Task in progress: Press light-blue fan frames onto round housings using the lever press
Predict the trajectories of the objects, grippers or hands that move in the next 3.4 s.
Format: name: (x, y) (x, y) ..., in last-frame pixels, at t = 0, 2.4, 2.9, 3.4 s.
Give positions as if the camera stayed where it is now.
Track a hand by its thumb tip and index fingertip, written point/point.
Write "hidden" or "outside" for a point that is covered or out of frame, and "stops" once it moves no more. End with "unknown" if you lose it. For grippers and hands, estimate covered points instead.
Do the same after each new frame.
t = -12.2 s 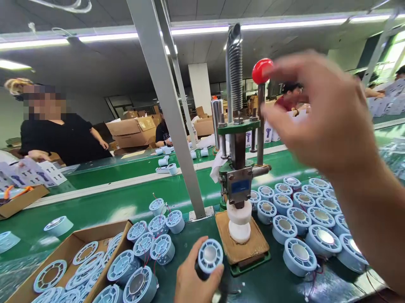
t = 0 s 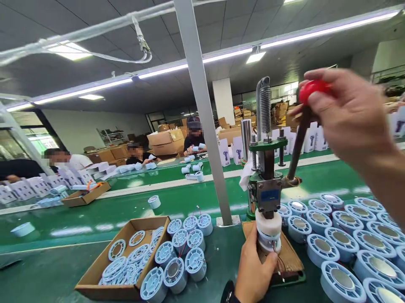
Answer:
light-blue round housing with wires: (154, 202) (154, 202) (166, 200) (187, 186)
left hand: (276, 261)/(264, 226) (139, 248)/(145, 243) (174, 195)/(171, 191) (193, 196)/(189, 192)

